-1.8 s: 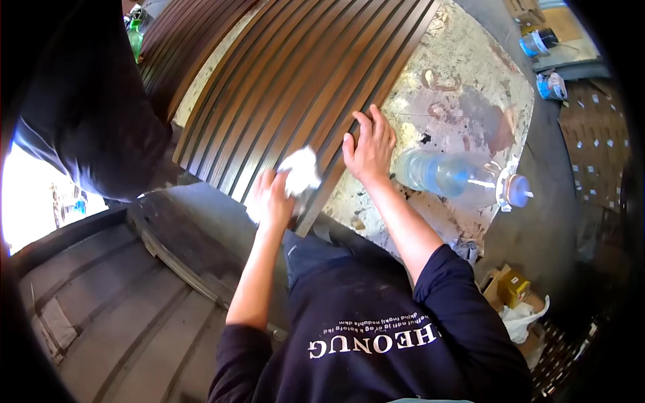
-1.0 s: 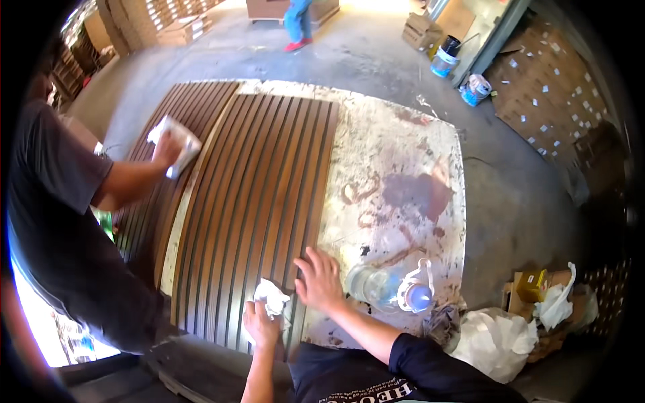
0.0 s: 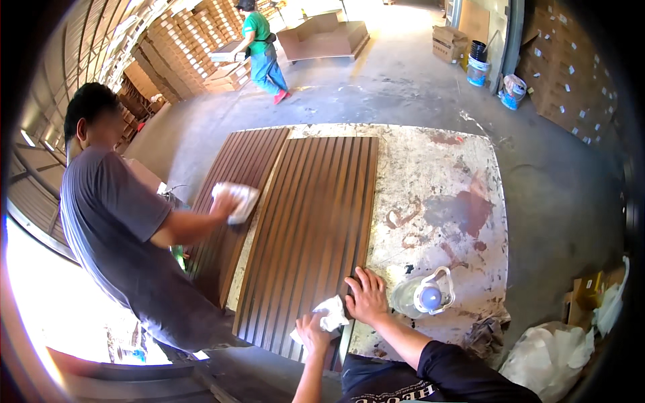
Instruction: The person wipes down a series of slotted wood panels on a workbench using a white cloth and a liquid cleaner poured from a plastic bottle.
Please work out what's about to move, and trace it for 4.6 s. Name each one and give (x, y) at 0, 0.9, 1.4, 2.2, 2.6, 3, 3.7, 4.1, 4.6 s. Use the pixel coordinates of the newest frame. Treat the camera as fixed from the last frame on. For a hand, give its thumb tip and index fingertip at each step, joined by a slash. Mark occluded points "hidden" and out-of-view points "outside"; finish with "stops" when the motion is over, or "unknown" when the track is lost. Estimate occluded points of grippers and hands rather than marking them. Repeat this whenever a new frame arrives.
white cleaning cloth: (326, 316) (327, 311) (331, 292) (331, 311) (330, 304) (333, 314) (334, 342) (340, 321) (335, 315)
left hand: (324, 320)/(327, 313) (325, 315)/(324, 307) (328, 294)/(327, 287) (324, 321)/(326, 308) (324, 314)/(325, 303) (330, 318)/(326, 311) (332, 349)/(330, 339) (334, 330)/(332, 315) (330, 327)/(329, 314)
right hand: (349, 298)/(349, 279) (347, 298)/(346, 279) (350, 296)/(350, 277) (351, 297)/(351, 278) (350, 296)/(350, 277) (350, 297)/(350, 278) (354, 294)/(354, 271) (362, 286)/(362, 263) (360, 290)/(358, 267)

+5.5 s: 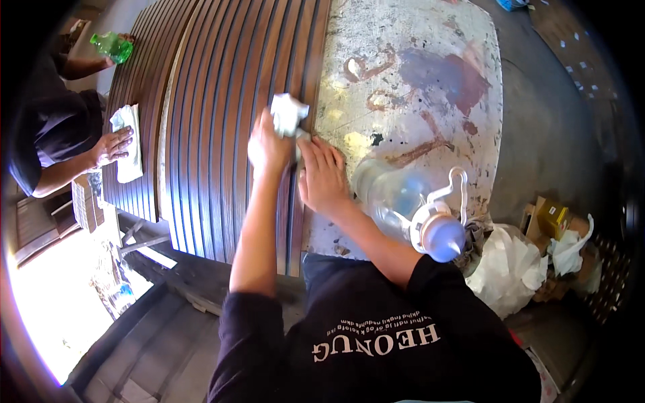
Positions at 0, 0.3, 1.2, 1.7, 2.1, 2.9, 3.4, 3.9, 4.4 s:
white cleaning cloth: (286, 118) (287, 137) (294, 83) (281, 242) (283, 248) (281, 193) (282, 190) (292, 141) (297, 335)
left hand: (283, 132)/(272, 119) (283, 151)/(274, 134) (286, 93)/(281, 83) (280, 254)/(273, 242) (282, 252)/(274, 244) (276, 208)/(269, 192) (276, 205)/(268, 191) (282, 151)/(276, 141) (298, 332)/(293, 331)
right hand: (304, 176)/(304, 140) (307, 178)/(306, 143) (306, 175)/(302, 158) (309, 162)/(305, 148) (312, 162)/(307, 151) (307, 168)/(302, 157) (305, 167)/(302, 153) (309, 167)/(305, 154) (310, 167)/(305, 147)

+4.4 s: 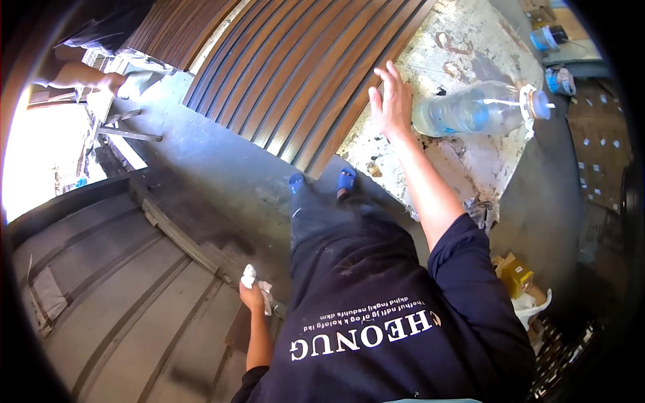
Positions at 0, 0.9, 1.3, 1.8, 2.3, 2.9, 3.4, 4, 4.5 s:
white cleaning cloth: (252, 282) (248, 200) (231, 198) (231, 195) (262, 157) (283, 169) (281, 167) (270, 131) (285, 156)
clear plastic bottle with blue cap: (479, 110) (479, 110) (479, 110) (474, 114) (420, 127) (351, 176) (342, 171) (469, 126) (467, 125)
left hand: (255, 278)/(249, 276) (236, 197)/(253, 179) (220, 197)/(229, 186) (222, 193)/(228, 180) (260, 159)/(262, 135) (282, 173)/(288, 146) (275, 165)/(285, 138) (264, 141)/(266, 121) (276, 169)/(286, 152)
right hand: (373, 87)/(380, 67) (357, 192)/(358, 180) (531, 79)/(565, 64) (472, 88)/(524, 97) (406, 139)/(426, 83) (374, 197)/(357, 148) (375, 194)/(352, 143) (443, 113)/(500, 120) (352, 142)/(383, 120)

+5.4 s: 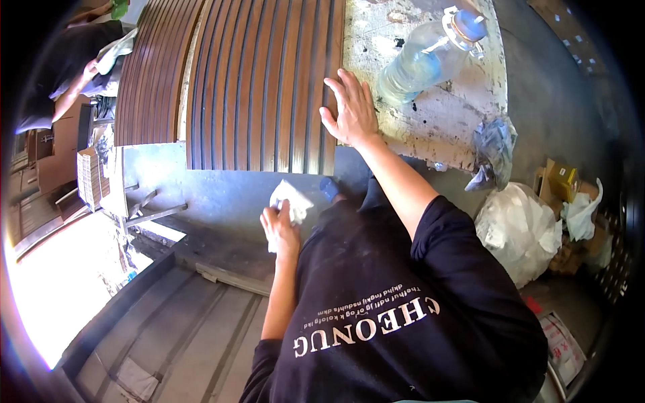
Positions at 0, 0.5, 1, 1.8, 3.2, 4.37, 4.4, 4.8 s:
white cleaning cloth: (287, 206) (293, 196) (301, 154) (308, 127) (279, 184) (283, 157) (283, 162) (283, 136)
left hand: (290, 224)/(286, 200) (297, 211)/(292, 189) (302, 168)/(299, 149) (300, 130)/(293, 133) (285, 203)/(271, 192) (284, 171)/(279, 155) (285, 181)/(280, 163) (282, 155)/(275, 137)

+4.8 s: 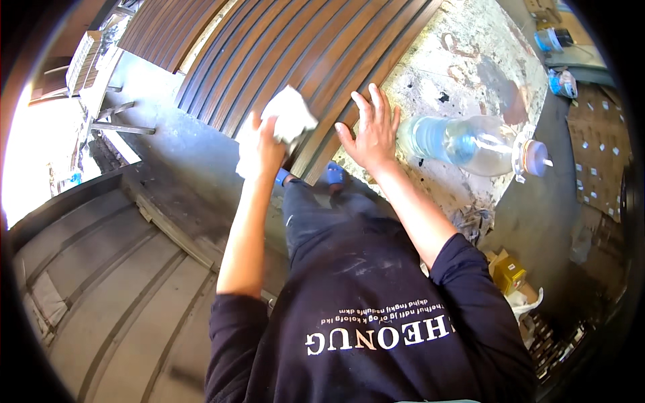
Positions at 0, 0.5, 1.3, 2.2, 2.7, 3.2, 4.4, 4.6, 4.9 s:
white cleaning cloth: (283, 120) (276, 125) (291, 169) (323, 108) (331, 94) (345, 66) (360, 55) (387, 25) (362, 61)
left hand: (272, 138)/(275, 117) (269, 147)/(270, 125) (285, 183)/(291, 165) (312, 124)/(314, 105) (315, 110)/(321, 89) (331, 87)/(335, 65) (350, 67)/(365, 47) (379, 34)/(386, 19) (348, 70)/(357, 56)
right hand: (341, 124)/(358, 93) (337, 126)/(355, 93) (341, 124)/(361, 92) (339, 122)/(354, 89) (336, 135)/(353, 103) (330, 136)/(353, 99) (331, 140)/(353, 106) (332, 141)/(354, 104) (337, 135)/(359, 100)

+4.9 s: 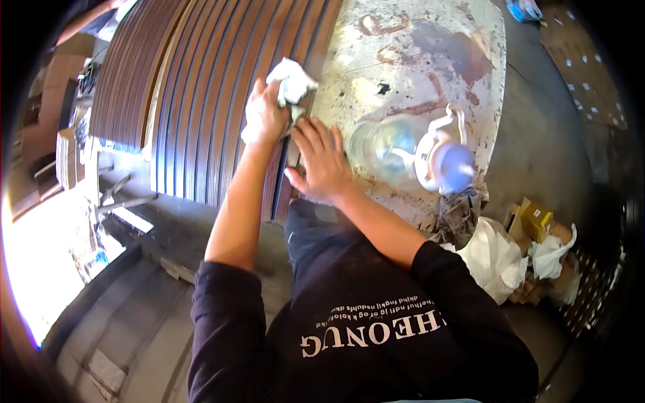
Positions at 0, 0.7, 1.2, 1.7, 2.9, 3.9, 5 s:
white cleaning cloth: (287, 88) (259, 267) (257, 241) (259, 225) (257, 190) (270, 144) (274, 92)
clear plastic bottle with blue cap: (407, 153) (407, 153) (391, 144) (345, 191) (332, 185) (421, 124) (421, 124)
left hand: (279, 102)/(280, 86) (246, 264)/(246, 256) (231, 247)/(241, 218) (259, 242)/(246, 205) (256, 207)/(254, 167) (277, 166)/(270, 137) (272, 116)/(275, 88)
right hand: (289, 170)/(297, 130) (343, 238)/(371, 222) (362, 159)/(443, 104) (346, 200)/(307, 151) (364, 186)/(315, 153) (330, 163)/(328, 142) (306, 133)/(309, 98)

